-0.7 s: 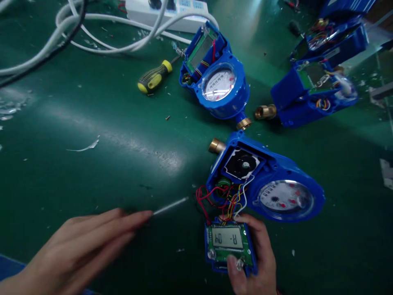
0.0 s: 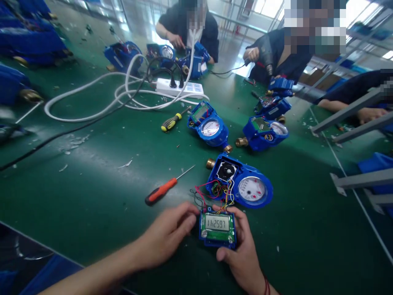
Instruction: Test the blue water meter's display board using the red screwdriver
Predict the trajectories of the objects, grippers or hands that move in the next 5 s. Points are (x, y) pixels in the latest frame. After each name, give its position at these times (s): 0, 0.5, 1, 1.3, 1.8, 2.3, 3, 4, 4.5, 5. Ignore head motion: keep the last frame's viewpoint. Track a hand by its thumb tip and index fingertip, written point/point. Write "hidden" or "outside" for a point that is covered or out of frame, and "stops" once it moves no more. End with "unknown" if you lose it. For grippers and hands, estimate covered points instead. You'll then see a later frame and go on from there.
LCD display board in blue housing: (217, 228) (217, 228) (218, 225) (217, 224) (220, 223) (221, 224) (219, 221) (222, 196) stops
open blue water meter body: (239, 182) (239, 182) (239, 182) (239, 182) (239, 182) (239, 182) (239, 182) (246, 170) stops
left hand: (194, 221)/(197, 220) (201, 219)/(207, 210) (202, 213)/(211, 206) (203, 210)/(211, 203) (207, 206)/(212, 203) (209, 204)/(212, 202) (205, 197)/(208, 200) (205, 178)/(211, 173) (201, 183)/(209, 177) (206, 187)/(211, 189)
right hand: (219, 255)/(230, 212) (234, 244)/(220, 207) (223, 251)/(228, 209) (216, 254)/(230, 211) (211, 249)/(227, 208) (206, 237)/(229, 212) (210, 245)/(224, 209) (213, 206)/(229, 186) stops

